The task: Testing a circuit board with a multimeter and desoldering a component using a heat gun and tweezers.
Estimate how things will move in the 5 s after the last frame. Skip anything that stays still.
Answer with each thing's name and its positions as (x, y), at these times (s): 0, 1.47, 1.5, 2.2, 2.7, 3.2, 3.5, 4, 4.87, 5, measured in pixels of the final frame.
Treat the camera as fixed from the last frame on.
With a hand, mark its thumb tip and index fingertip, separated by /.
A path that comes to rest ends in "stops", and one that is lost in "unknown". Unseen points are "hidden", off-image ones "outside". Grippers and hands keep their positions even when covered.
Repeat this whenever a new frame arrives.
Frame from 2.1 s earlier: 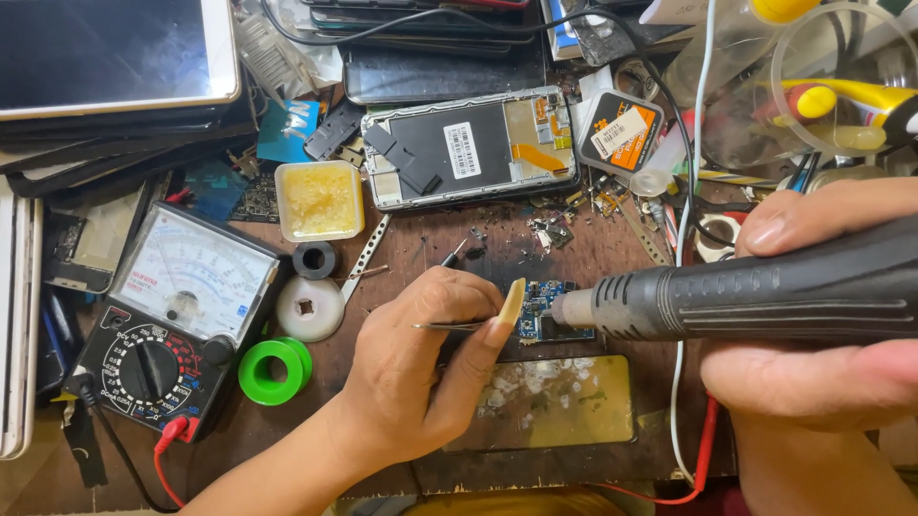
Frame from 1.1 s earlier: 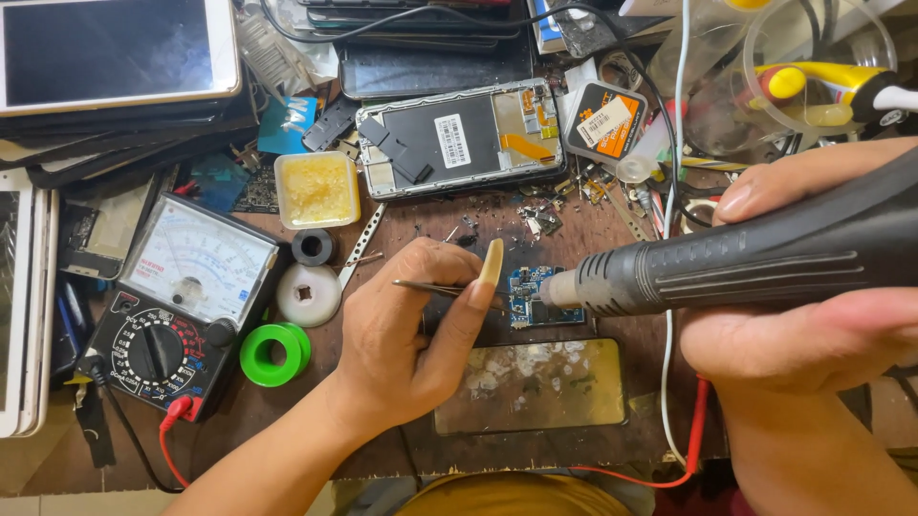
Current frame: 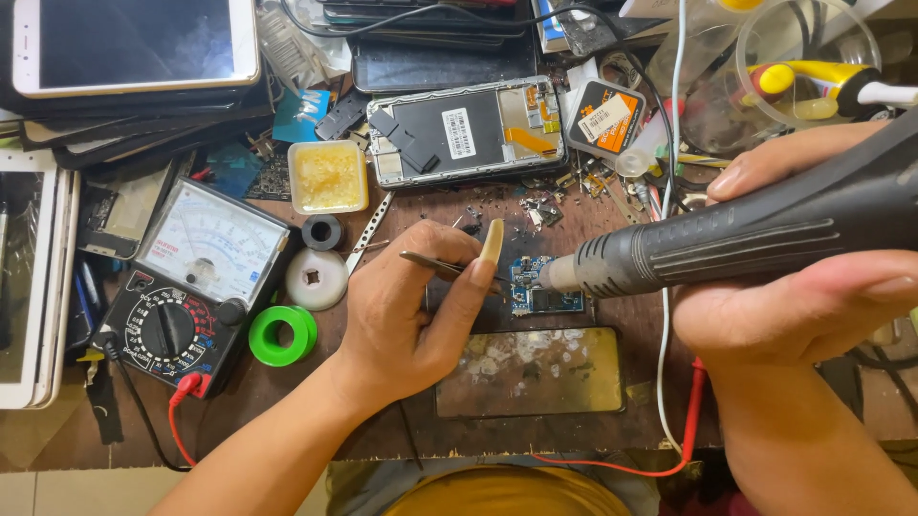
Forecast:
black heat gun: (769, 231) (758, 235) (759, 235) (763, 235) (764, 236) (763, 236) (763, 238) (762, 239) (751, 244) (762, 237)
left hand: (479, 265)/(477, 267) (488, 270)/(486, 270) (489, 270)/(486, 270) (492, 271)/(489, 269) (494, 272)/(491, 270) (497, 274)/(493, 269) (495, 274)/(492, 272) (494, 274)/(491, 272) (475, 259)/(476, 261) (462, 254)/(461, 257)
right hand: (893, 254)/(774, 220) (889, 263)/(777, 219) (890, 260)/(774, 223) (887, 253)/(783, 235) (898, 254)/(773, 237) (899, 256)/(773, 236) (895, 252)/(780, 241) (886, 261)/(778, 238) (853, 271)/(785, 230) (875, 261)/(789, 234)

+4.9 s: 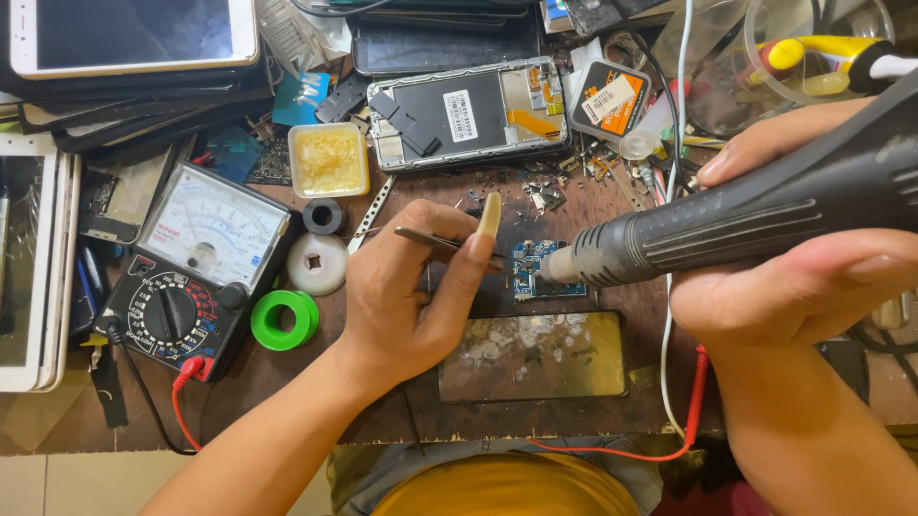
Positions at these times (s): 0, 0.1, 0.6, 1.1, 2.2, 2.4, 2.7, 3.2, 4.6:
metal tweezers: (452, 247) (440, 242) (435, 235) (445, 243) (448, 243) (447, 242) (449, 241) (450, 240) (462, 250)
left hand: (476, 239)/(477, 241) (463, 234)/(463, 238) (457, 223)/(457, 228) (473, 234)/(468, 239) (475, 235)/(471, 240) (475, 233)/(472, 239) (475, 235)/(470, 238) (477, 234)/(471, 237) (488, 238)/(479, 252)
right hand: (866, 238)/(794, 203) (888, 228)/(799, 207) (889, 219)/(799, 212) (882, 217)/(793, 206) (878, 218)/(813, 194) (865, 226)/(830, 195) (876, 216)/(866, 165) (867, 214)/(917, 113) (879, 227)/(843, 186)

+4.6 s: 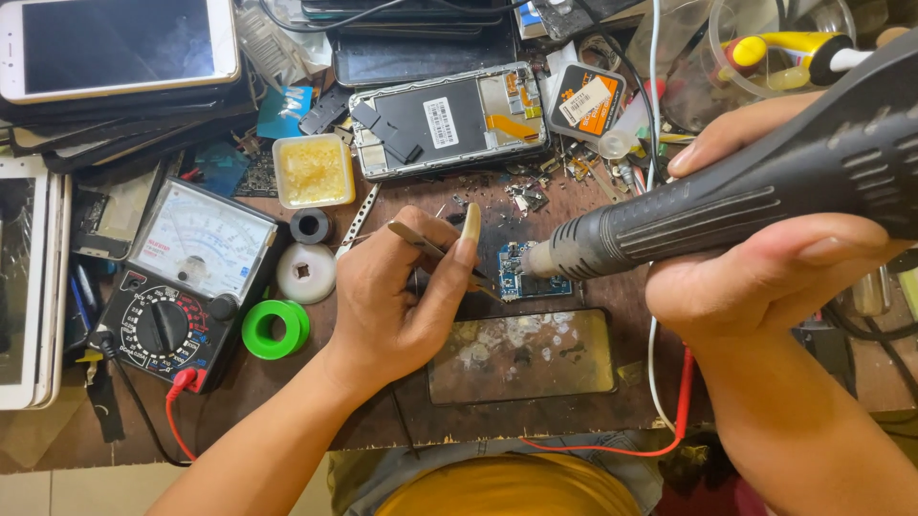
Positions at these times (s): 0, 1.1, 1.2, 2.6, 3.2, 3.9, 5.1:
right hand: (817, 223)/(789, 184) (801, 206)/(843, 120) (812, 207)/(825, 137) (799, 206)/(860, 112) (806, 223)/(831, 138) (821, 226)/(805, 163) (821, 206)/(764, 178)

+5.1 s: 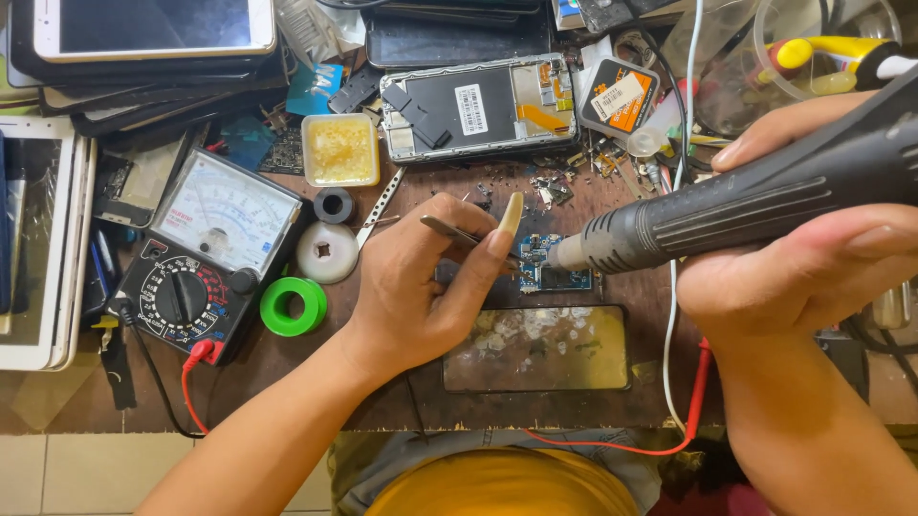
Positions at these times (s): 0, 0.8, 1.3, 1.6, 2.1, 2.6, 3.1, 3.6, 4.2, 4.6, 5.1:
black heat gun: (766, 199) (767, 203) (769, 200) (767, 200) (751, 201) (757, 197) (763, 193) (775, 197) (776, 201) (786, 198) (779, 200)
right hand: (893, 203)/(819, 177) (876, 210)/(837, 171) (871, 208)/(850, 182) (877, 204)/outside (814, 181)/(887, 209) unknown

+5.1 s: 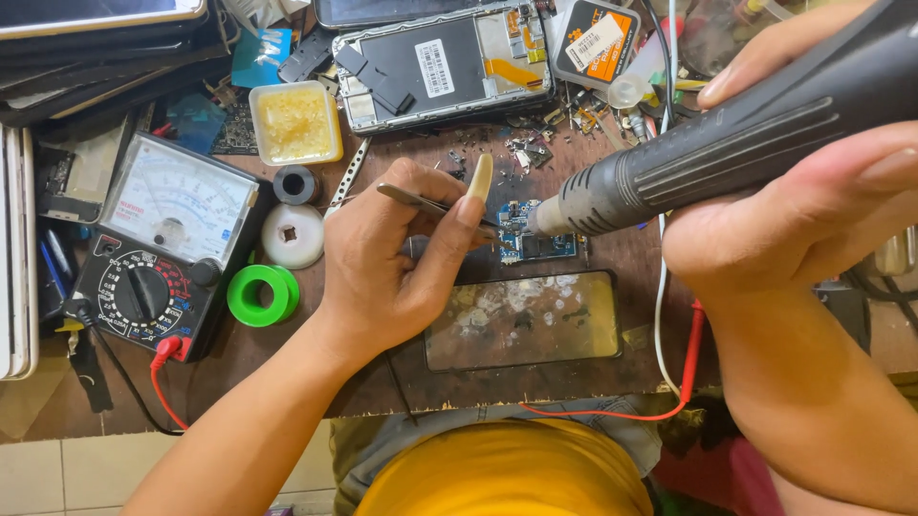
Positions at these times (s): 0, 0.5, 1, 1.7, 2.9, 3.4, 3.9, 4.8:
black heat gun: (769, 133) (768, 137) (778, 136) (774, 124) (783, 132) (764, 139) (752, 146) (745, 154)
right hand: (884, 126)/(818, 90) (888, 122)/(825, 88) (882, 111)/(809, 102) (879, 104)/(803, 103) (917, 121)/(840, 109) (892, 128)/outside (855, 136)/outside (854, 151)/outside

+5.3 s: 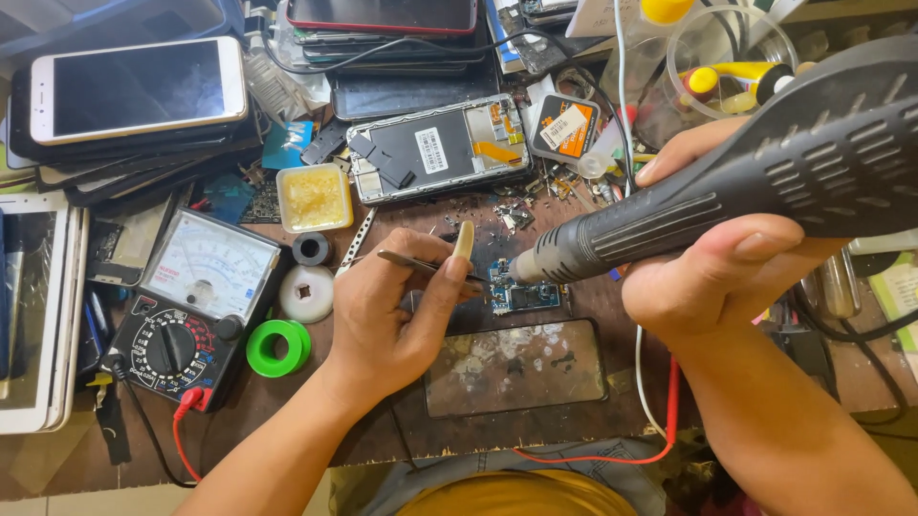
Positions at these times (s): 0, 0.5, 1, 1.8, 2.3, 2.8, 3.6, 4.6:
metal tweezers: (432, 269) (432, 268) (439, 270) (442, 271) (442, 271) (402, 259) (434, 265) (437, 266)
left hand: (456, 262)/(453, 266) (460, 262)/(454, 265) (465, 267)/(462, 268) (466, 267)/(461, 268) (466, 264)/(461, 269) (416, 242)/(416, 252) (459, 260)/(453, 266) (463, 264)/(454, 268)
right hand: (764, 208)/(856, 104) (750, 206)/(838, 97) (752, 205)/(844, 100) (760, 208)/(856, 110) (766, 215)/(872, 122) (761, 211)/(868, 123) (756, 198)/(817, 123) (761, 211)/(790, 124)

